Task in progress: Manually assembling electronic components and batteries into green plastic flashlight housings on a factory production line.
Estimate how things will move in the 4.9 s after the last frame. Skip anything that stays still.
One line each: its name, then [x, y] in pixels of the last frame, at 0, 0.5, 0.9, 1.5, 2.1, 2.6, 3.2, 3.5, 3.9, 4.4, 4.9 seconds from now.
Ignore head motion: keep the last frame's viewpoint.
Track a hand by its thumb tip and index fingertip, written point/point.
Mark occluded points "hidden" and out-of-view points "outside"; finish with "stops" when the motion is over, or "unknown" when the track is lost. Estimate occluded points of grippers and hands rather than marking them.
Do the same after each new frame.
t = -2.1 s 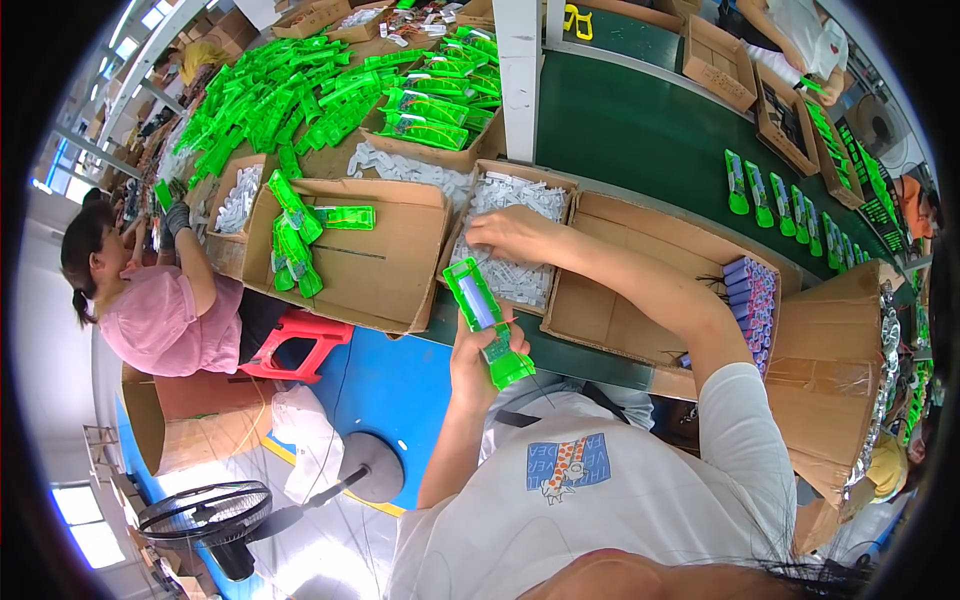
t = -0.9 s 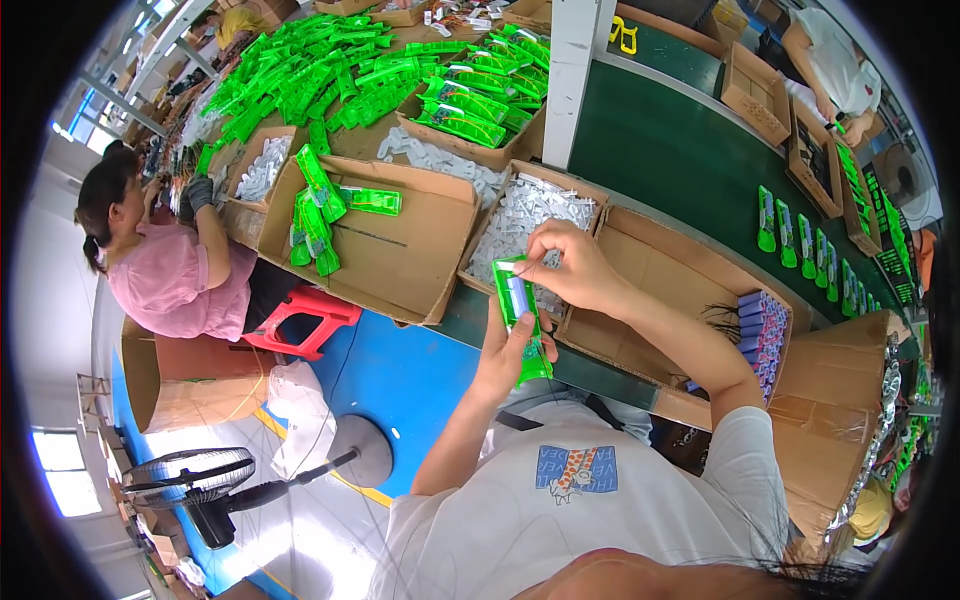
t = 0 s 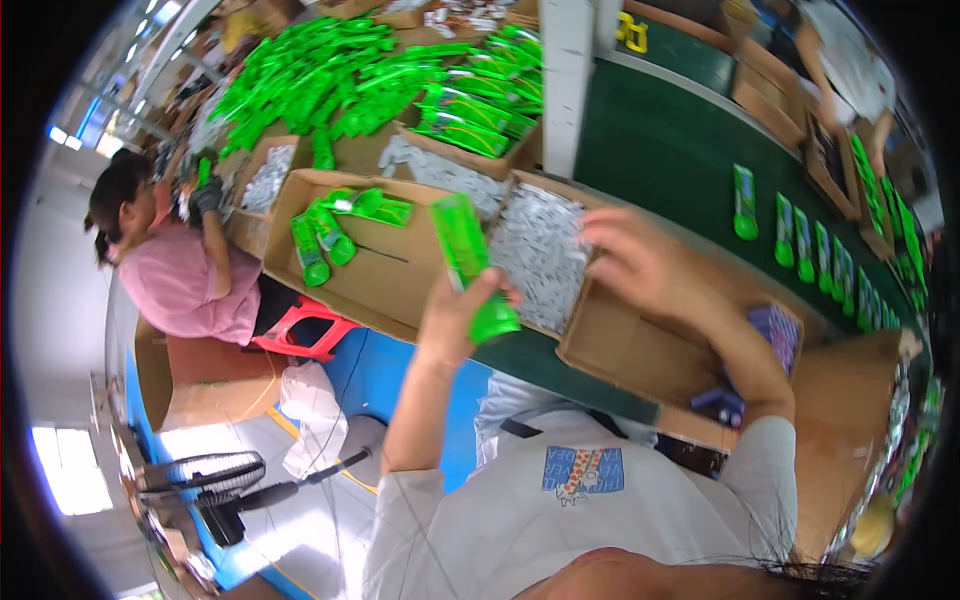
green flashlight housing: [473, 267] [543, 321] [597, 328] [627, 377] [508, 329] [523, 343] [534, 338] [547, 335] [601, 298] [734, 199] [750, 207]
green flashlight housing: [375, 207] [375, 207] [375, 207] [375, 207] [375, 207] [375, 207] [375, 207] [375, 207] [375, 207] [374, 216] [533, 290]
purple battery: hidden hidden hidden [654, 359] [503, 308] [519, 323] [531, 317] [547, 318] [603, 273] [739, 191] [750, 197]
small white plastic piece: hidden hidden hidden hidden hidden [522, 252] [525, 272] [539, 272] [593, 234] hidden hidden
left hand: [479, 266]/[482, 255] [544, 334]/[554, 288] [581, 339]/[580, 306] [624, 389]/[634, 349] [520, 339]/[516, 309] [536, 349]/[530, 321] [547, 346]/[539, 312] [562, 346]/[553, 311] [579, 348]/[598, 286] [356, 224]/[362, 195] [552, 302]/[560, 280]
right hand: [611, 262]/[599, 240] [585, 328]/[586, 318] [596, 372]/[608, 373] [660, 378]/[652, 356] [550, 286]/[531, 276] [522, 258]/[517, 246] [537, 264]/[542, 256] [555, 274]/[565, 270] [613, 228]/[605, 224] [748, 161]/[751, 157] [593, 333]/[583, 340]

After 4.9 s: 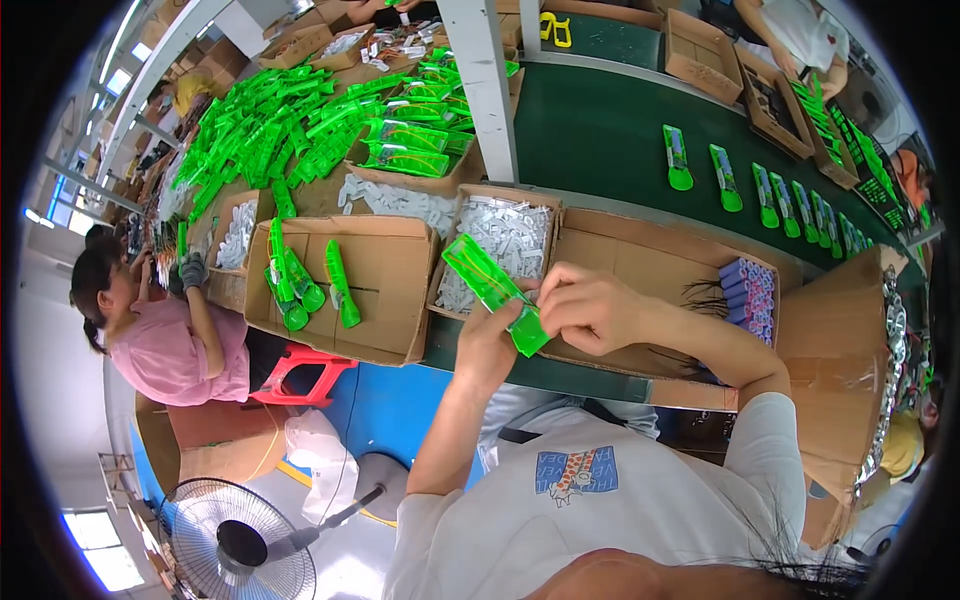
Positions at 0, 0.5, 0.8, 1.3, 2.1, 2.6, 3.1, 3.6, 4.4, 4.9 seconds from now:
green flashlight housing: [495, 292] [527, 303] [547, 322] [590, 342] [476, 331] [508, 332] [510, 326] [687, 175] [701, 178] [701, 178]
green flashlight housing: [341, 283] [341, 283] [341, 283] [341, 283] [341, 283] [341, 283] [341, 283] [340, 273] [519, 307] [588, 347]
purple battery: hidden hidden hidden [609, 324] [462, 316] [499, 313] [504, 307] [689, 166] [701, 170] [701, 170]
purple battery: hidden hidden hidden hidden hidden hidden hidden hidden [721, 335] [684, 331]
left hand: [515, 300]/[520, 278] [539, 324]/[525, 286] [557, 339]/[556, 311] [604, 354]/[598, 313] [494, 338]/[470, 309] [520, 336]/[509, 310] [519, 326]/[513, 306] [353, 291]/[328, 279] [529, 324]/[512, 286] [597, 365]/[594, 331]
right hand: [560, 321]/[552, 329] [554, 328]/[562, 326] [692, 346]/[683, 341] [614, 335]/[621, 309] [510, 255]/[512, 255] [493, 282]/[485, 266] [496, 262]/[516, 255] [686, 124]/[685, 121] [567, 351]/[571, 342] [682, 341]/[677, 322]

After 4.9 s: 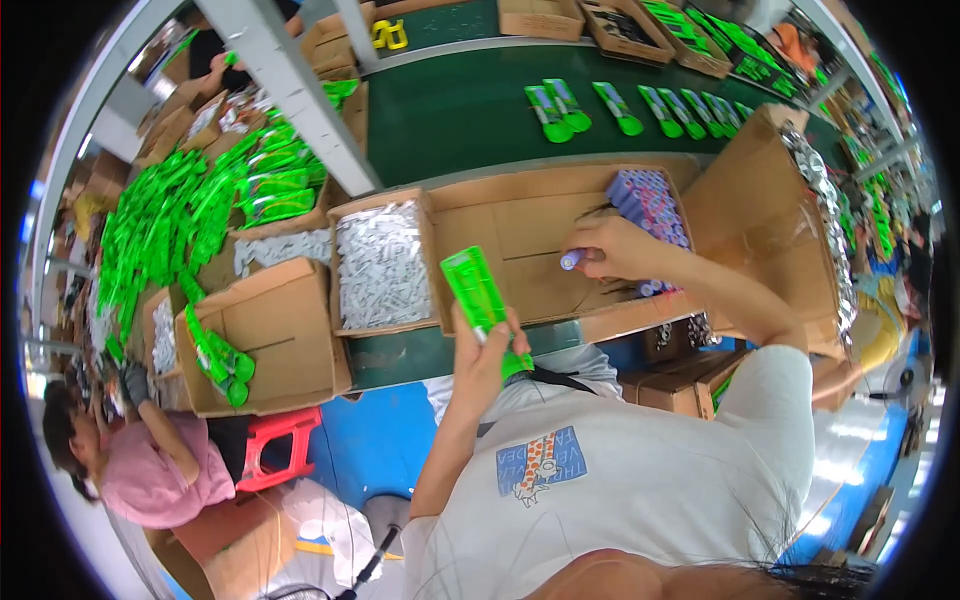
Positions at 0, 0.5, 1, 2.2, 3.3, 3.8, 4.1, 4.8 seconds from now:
green flashlight housing: [486, 310] [466, 309] [378, 361] [418, 320] [519, 111] [530, 101] stops
green flashlight housing: hidden hidden hidden hidden [295, 301] [359, 248] [378, 256] [454, 277]
green flashlight housing: hidden hidden hidden hidden [274, 354] [307, 335] stops
purple battery: [576, 258] [438, 280] [350, 349] [416, 303] hidden [531, 93] stops
left hand: [506, 325]/[490, 295] [484, 311]/[470, 287] [403, 370]/[384, 346] [437, 315]/[430, 304] [308, 333]/[276, 323] [380, 275]/[348, 247] [358, 234]/[384, 230] [467, 298]/[450, 262]
right hand: [590, 272]/[577, 256] [495, 322]/[465, 298] [406, 274]/[405, 271] [398, 281]/[423, 267] [506, 101]/[498, 90] [421, 240]/[400, 203] [431, 268]/[402, 261] [497, 290]/[503, 282]

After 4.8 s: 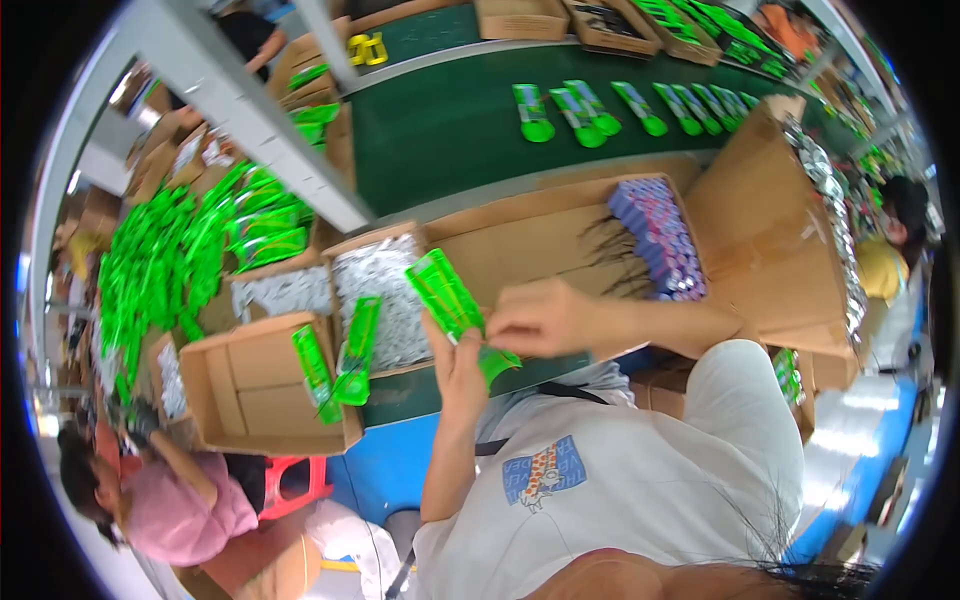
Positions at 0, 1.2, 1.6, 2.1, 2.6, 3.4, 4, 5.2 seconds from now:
green flashlight housing: [459, 312] [402, 353] [412, 378] [423, 369] [428, 366] [482, 127] [514, 125] [514, 125]
green flashlight housing: [357, 351] [357, 351] [357, 351] [357, 351] [357, 351] [368, 330] [402, 331] [486, 335]
purple battery: hidden [388, 343] [394, 367] [408, 356] [414, 349] [479, 104] [509, 117] [509, 117]
small white plastic piece: hidden hidden hidden [385, 296] [401, 312] hidden hidden hidden
left hand: [474, 332]/[453, 295] [438, 352]/[416, 336] [438, 368]/[420, 356] [451, 361]/[434, 345] [444, 350]/[442, 342] [386, 352]/[367, 324] [411, 336]/[391, 306] [507, 347]/[487, 313]
right hand: [505, 323]/[510, 315] [397, 301]/[403, 291] [389, 280]/[393, 275] [382, 290]/[379, 287] [408, 310]/[432, 303] [479, 79]/[472, 81] [459, 342]/[444, 352] [581, 240]/[579, 227]

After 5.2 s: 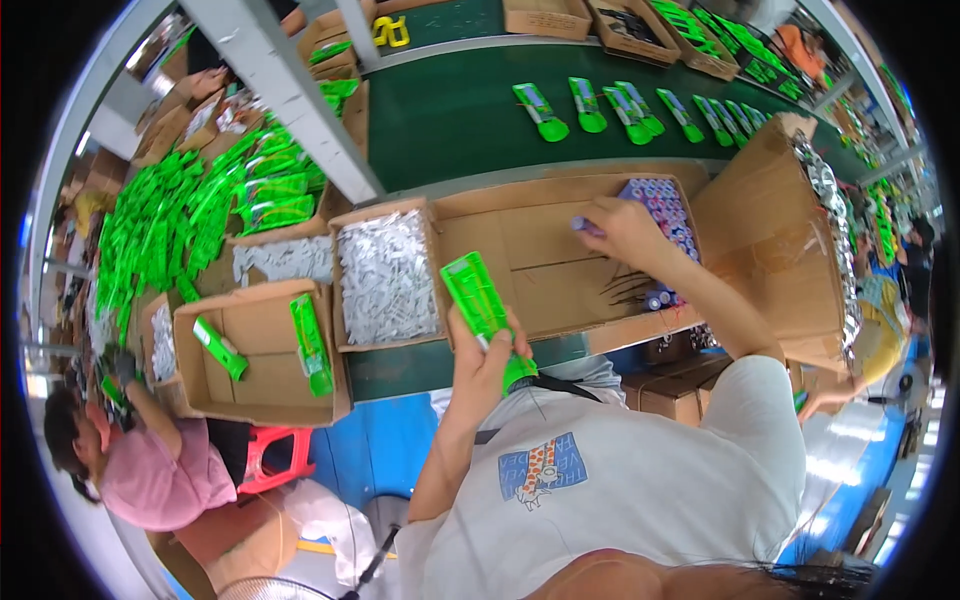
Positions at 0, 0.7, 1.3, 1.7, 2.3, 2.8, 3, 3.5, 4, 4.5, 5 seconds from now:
green flashlight housing: [486, 319] [388, 353] [402, 358] [386, 346] [432, 331] [534, 120] stops
green flashlight housing: [310, 345] [310, 345] [310, 345] [310, 345] [310, 345] [263, 341] [359, 323] [410, 312] [452, 320] [478, 315] [381, 364]
purple battery: [590, 228] [376, 337] [388, 343] [372, 336] [421, 315] [494, 170] [528, 111] stops
purple battery: hidden hidden hidden hidden hidden hidden hidden hidden [630, 192] [481, 305] [356, 354]
small white plastic piece: hidden hidden [382, 296] [403, 335] [383, 291] hidden hidden hidden hidden hidden hidden
left hand: [507, 332]/[489, 296] [415, 353]/[390, 329] [415, 361]/[390, 343] [398, 336]/[374, 328] [433, 336]/[418, 311] [307, 345]/[282, 335] [378, 322]/[348, 301] [429, 328]/[408, 297] [476, 332]/[456, 308] [506, 334]/[460, 285] [372, 357]/[372, 348]
right hand: [588, 235]/[586, 221] [427, 299]/[403, 294] [397, 294]/[393, 294] [411, 329]/[422, 323] [395, 289]/[399, 279] [505, 85]/[496, 74] [426, 292]/[397, 295] [443, 334]/[454, 328] [637, 219]/[635, 214] [474, 306]/[478, 283] [369, 315]/[350, 311]

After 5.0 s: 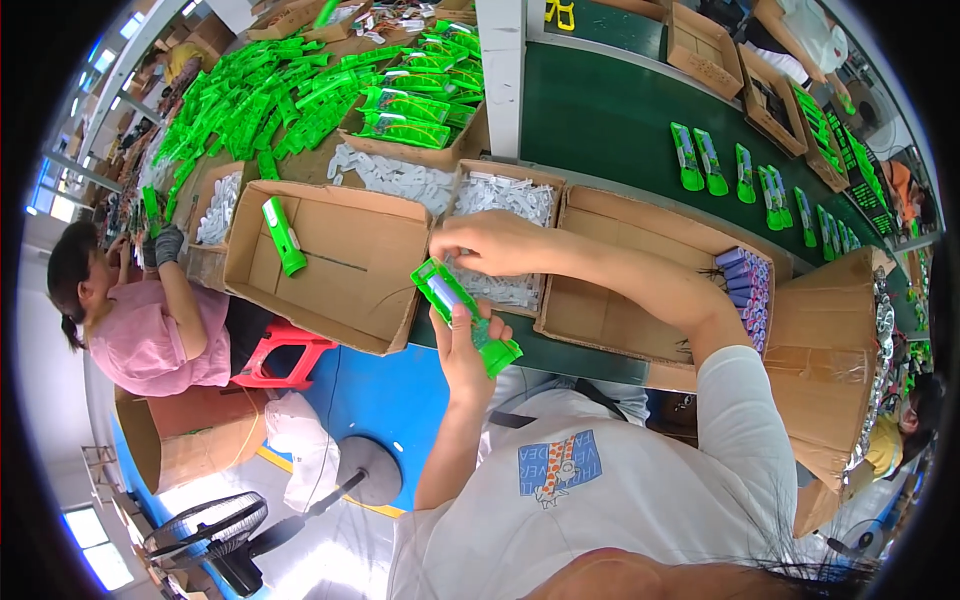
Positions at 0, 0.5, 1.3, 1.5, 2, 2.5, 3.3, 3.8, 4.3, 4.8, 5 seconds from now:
green flashlight housing: [465, 316] [480, 321] [502, 305] [541, 282] [629, 211] [695, 156] stops
green flashlight housing: [283, 235] [283, 235] [283, 235] [283, 235] [345, 249] [510, 283] [574, 314] [586, 312] [465, 304] [466, 317] [498, 319]
purple battery: [450, 297] [468, 301] [498, 287] [544, 257] [629, 194] [694, 147] stops
purple battery: hidden hidden hidden hidden hidden hidden [692, 276] [594, 306] [457, 288] [457, 299] [493, 300]
left hand: [457, 306]/[457, 297] [479, 309]/[479, 300] [514, 305]/[501, 282] [514, 319]/[508, 268] [342, 244]/[354, 236] [526, 307]/[513, 262] [585, 341]/[580, 296] [603, 341]/[583, 294] [471, 304]/[466, 277] [468, 317]/[458, 277] [502, 319]/[492, 286]
right hand: [466, 265]/[449, 253] [483, 251]/[484, 246] [491, 243]/[500, 232] [557, 194]/[544, 187] [642, 121]/[634, 104] [539, 274]/[538, 279] [691, 282]/[689, 271] [575, 305]/[608, 290] [500, 241]/[508, 240] [494, 248]/[495, 235] [503, 243]/[492, 230]

